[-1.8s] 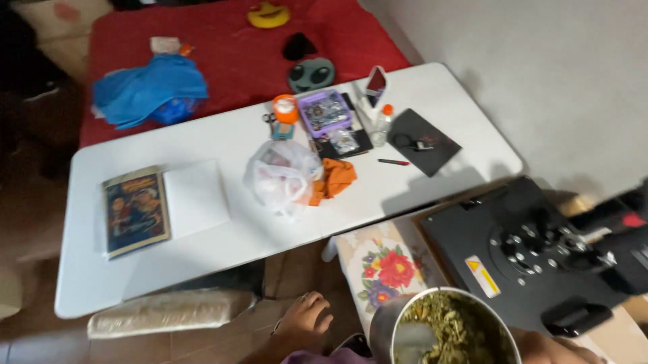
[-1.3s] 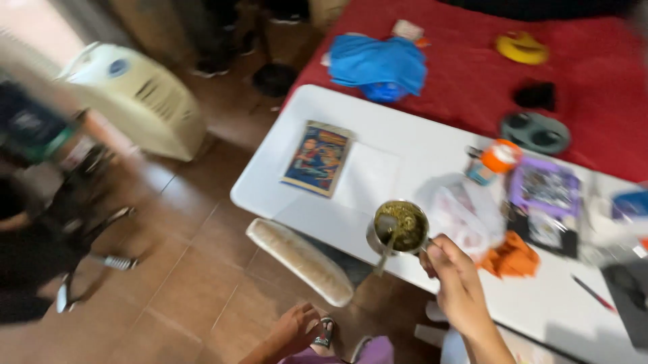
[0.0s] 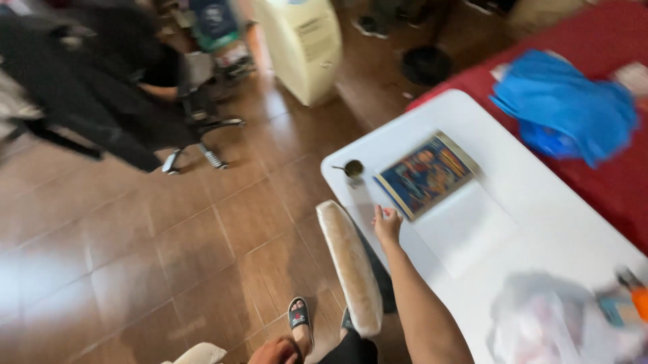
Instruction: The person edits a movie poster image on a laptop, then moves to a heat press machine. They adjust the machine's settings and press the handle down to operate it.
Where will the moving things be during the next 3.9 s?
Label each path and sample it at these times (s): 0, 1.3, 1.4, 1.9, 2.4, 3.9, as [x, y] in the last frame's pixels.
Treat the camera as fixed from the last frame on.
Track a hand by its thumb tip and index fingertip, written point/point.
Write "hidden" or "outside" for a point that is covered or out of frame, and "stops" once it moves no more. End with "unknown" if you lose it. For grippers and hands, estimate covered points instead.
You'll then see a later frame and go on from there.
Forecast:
right hand: [379, 204]/[381, 209] outside outside outside outside outside

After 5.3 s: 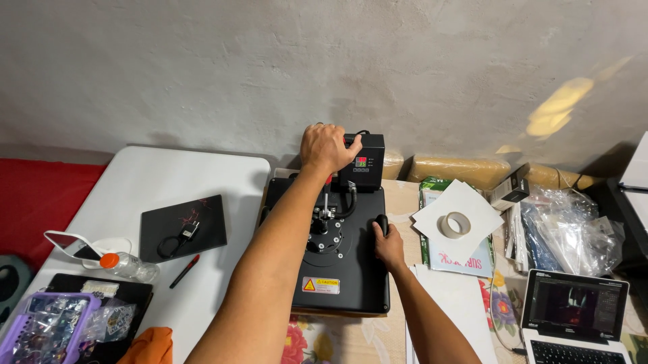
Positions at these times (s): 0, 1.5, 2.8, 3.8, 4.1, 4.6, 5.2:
red and black heat press lever: [330, 152] [329, 152] [327, 153] [327, 182] [327, 248] [327, 271] [325, 273]
left hand: [360, 139]/[340, 144] [358, 138]/[338, 143] [359, 139]/[339, 143] [371, 191]/[342, 179] [365, 271]/[336, 264] [355, 302]/[337, 298] [347, 292]/[335, 298]

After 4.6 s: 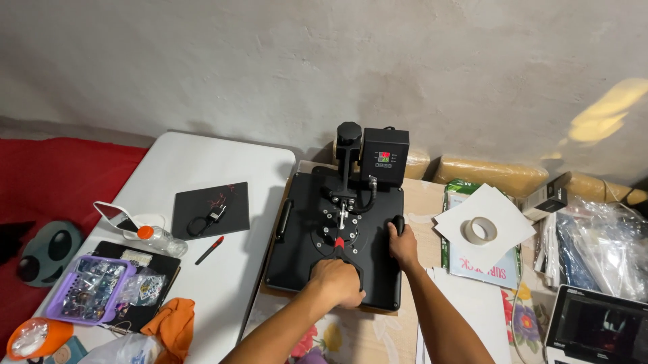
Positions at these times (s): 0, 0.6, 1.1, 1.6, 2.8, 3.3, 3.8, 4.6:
left hand: [364, 292]/[347, 288] [357, 282]/[345, 287] [353, 290]/[340, 291] [352, 291]/[340, 293] stops

